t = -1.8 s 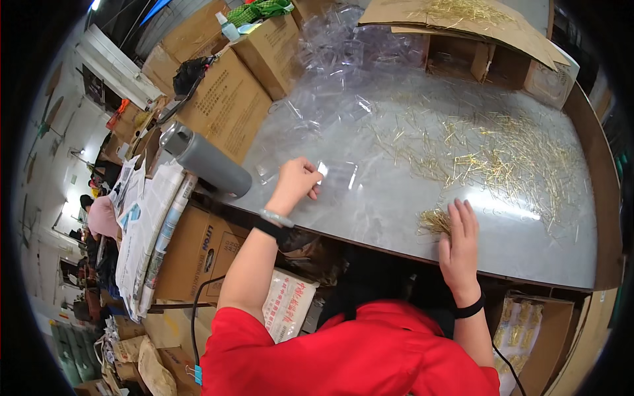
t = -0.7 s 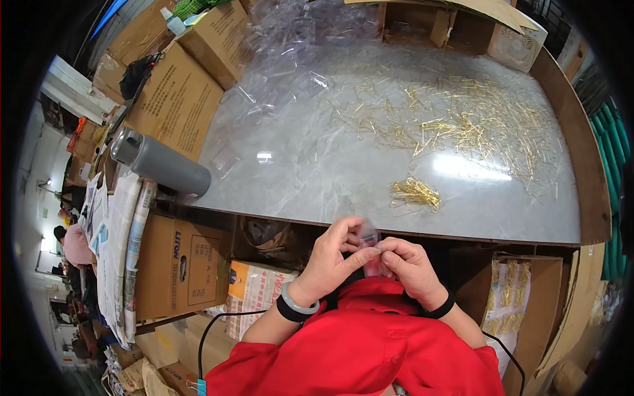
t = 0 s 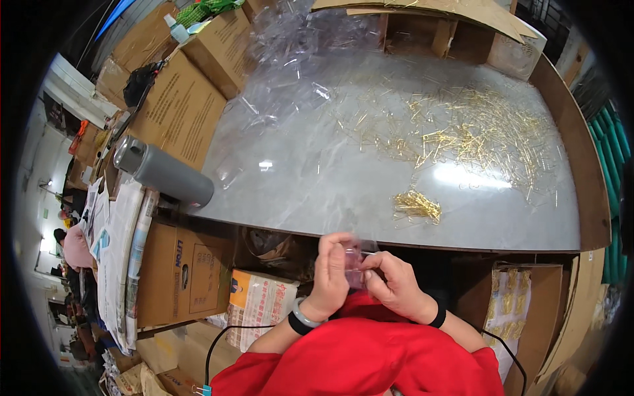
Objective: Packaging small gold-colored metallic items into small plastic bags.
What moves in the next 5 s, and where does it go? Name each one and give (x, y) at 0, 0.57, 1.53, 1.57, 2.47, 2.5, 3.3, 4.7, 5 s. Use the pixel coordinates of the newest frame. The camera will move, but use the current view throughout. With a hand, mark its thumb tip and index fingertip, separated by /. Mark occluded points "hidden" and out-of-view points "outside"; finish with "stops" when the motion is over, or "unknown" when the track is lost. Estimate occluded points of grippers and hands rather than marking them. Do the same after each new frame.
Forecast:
clear plastic blister tray: (358, 262) (330, 248) (347, 249) (347, 246) (357, 243) (356, 238) (375, 270) (402, 221) (406, 223)
bunch of gold metal pins: (417, 207) (417, 207) (417, 207) (417, 207) (417, 207) (417, 207) (406, 210) (400, 225) (404, 225)
left hand: (338, 248)/(347, 236) (306, 242)/(318, 228) (346, 252)/(341, 246) (345, 252)/(340, 245) (340, 226)/(350, 211) (342, 221)/(356, 210) (356, 267)/(365, 257) (401, 240)/(394, 198) (400, 243)/(390, 205)
right hand: (365, 272)/(362, 264) (339, 262)/(339, 237) (354, 267)/(353, 258) (354, 267)/(353, 258) (373, 269)/(375, 256) (383, 270)/(387, 253) (420, 224)/(418, 209) (412, 232)/(405, 220) (413, 233)/(424, 204)

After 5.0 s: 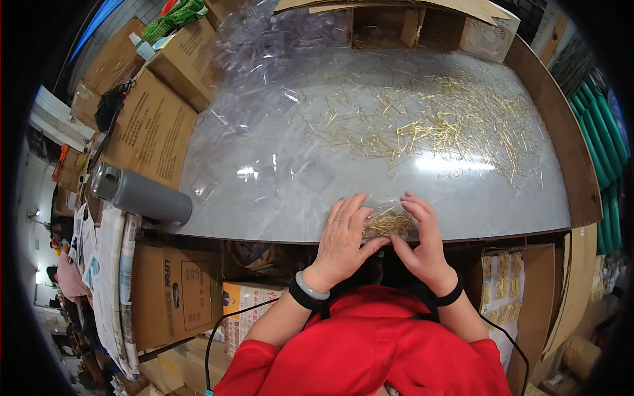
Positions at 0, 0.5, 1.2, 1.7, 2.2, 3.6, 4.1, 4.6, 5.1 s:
left hand: (383, 242)/(369, 205) (383, 238)/(369, 207) (384, 237)/(370, 205) (386, 237)/(377, 204) (386, 237)/(374, 202) (385, 237)/(371, 206) (385, 237)/(371, 206) (384, 238)/(374, 206) (376, 228)/(365, 197)
right hand: (395, 231)/(403, 201) (406, 230)/(408, 211) (413, 209)/(412, 198) (405, 205)/(411, 204) (408, 211)/(408, 209) (404, 207)/(409, 208) (399, 217)/(399, 206) (396, 215)/(399, 207) (404, 219)/(410, 218)

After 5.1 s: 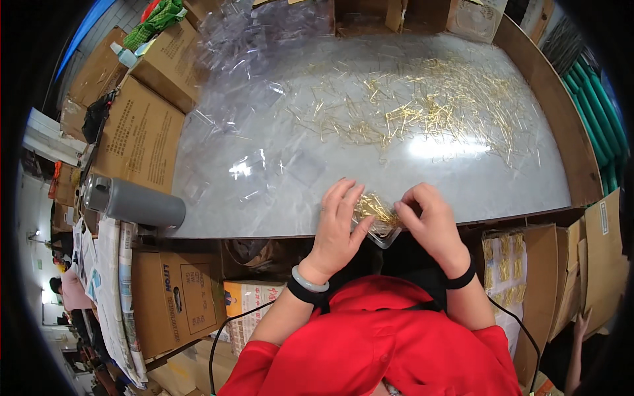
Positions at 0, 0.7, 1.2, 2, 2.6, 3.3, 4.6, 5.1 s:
clear plastic blister tray: (376, 218) (381, 200) (378, 207) (381, 208) (378, 211) (374, 212) (368, 211) (371, 198)
bunch of gold metal pins: (374, 211) (381, 198) (376, 205) (380, 208) (377, 211) (374, 212) (368, 211) (371, 198)
left hand: (371, 216)/(358, 185) (380, 216)/(367, 181) (386, 223)/(374, 181) (387, 227)/(375, 186) (383, 225)/(377, 189) (384, 225)/(376, 190) (312, 210)/(337, 166) (365, 211)/(354, 179)
right hand: (400, 206)/(405, 204) (400, 210)/(403, 206) (395, 206)/(400, 198) (406, 194)/(412, 191) (398, 189)/(404, 190) (389, 202)/(388, 193) (363, 232)/(368, 197) (377, 216)/(381, 178)

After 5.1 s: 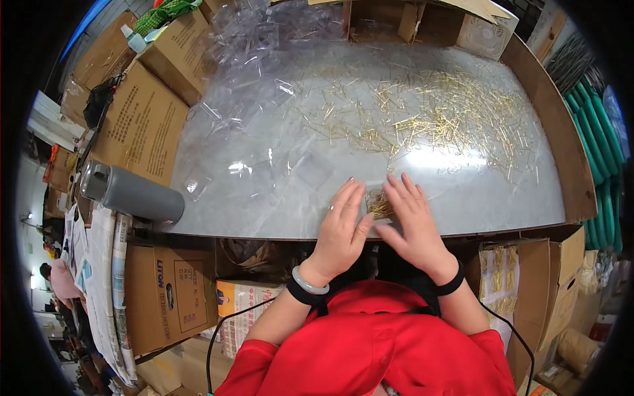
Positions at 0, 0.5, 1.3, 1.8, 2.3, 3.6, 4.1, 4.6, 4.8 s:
clear plastic blister tray: (378, 205) (365, 206) (340, 196) (332, 181) stops
bunch of gold metal pins: (378, 205) (365, 206) (341, 196) (332, 181) stops
left hand: (370, 218)/(361, 185) (364, 225)/(358, 195) (348, 213)/(337, 186) (335, 224)/(318, 198) (377, 228)/(372, 202) (379, 226)/(371, 193) (381, 225)/(388, 200) (380, 226)/(379, 199) (381, 230)/(377, 196)
right hand: (381, 223)/(387, 186) (394, 204)/(387, 167) (395, 203)/(386, 175) (399, 195)/(403, 167) (402, 216)/(399, 195) (400, 205)/(400, 187) (432, 194)/(420, 177) (411, 185)/(409, 159) (417, 206)/(415, 184)

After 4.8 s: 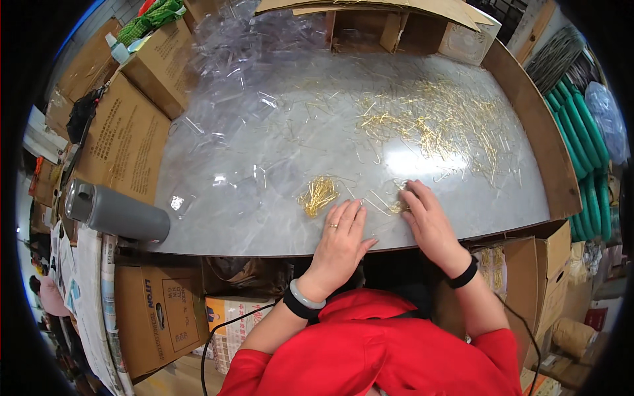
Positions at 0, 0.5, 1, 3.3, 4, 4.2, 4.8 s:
bunch of gold metal pins: (400, 201) (388, 220) (389, 220) (393, 220) (385, 222) stops
left hand: (369, 241)/(363, 208) (375, 237)/(375, 205) (376, 235)/(377, 206) (387, 239)/(385, 201) (382, 236)/(383, 199) (383, 237)/(383, 196) (381, 237)/(375, 206)
right hand: (404, 216)/(401, 194) (395, 197)/(378, 181) (392, 171)/(393, 150) (411, 231)/(415, 210) (405, 234)/(403, 201) (408, 233)/(408, 192) (409, 219)/(402, 204)

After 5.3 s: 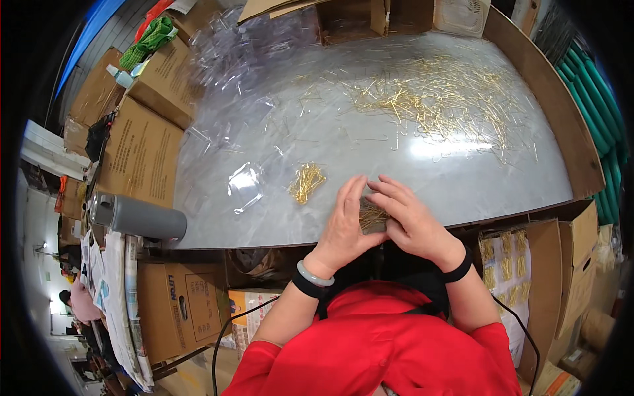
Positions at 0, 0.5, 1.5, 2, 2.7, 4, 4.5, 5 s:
bunch of gold metal pins: (371, 215) (367, 207) (369, 206) (380, 206) (390, 207) (377, 204) stops
left hand: (382, 231)/(363, 177) (356, 230)/(343, 196) (364, 219)/(364, 194) (376, 227)/(369, 186) (372, 219)/(379, 185) (355, 218)/(355, 209) (284, 208)/(284, 209) (297, 202)/(299, 207)
right hand: (392, 219)/(370, 196) (376, 221)/(373, 193) (378, 216)/(375, 194) (381, 216)/(381, 190) (408, 220)/(415, 185) (395, 218)/(384, 197) (396, 219)/(384, 200) (394, 218)/(387, 194)

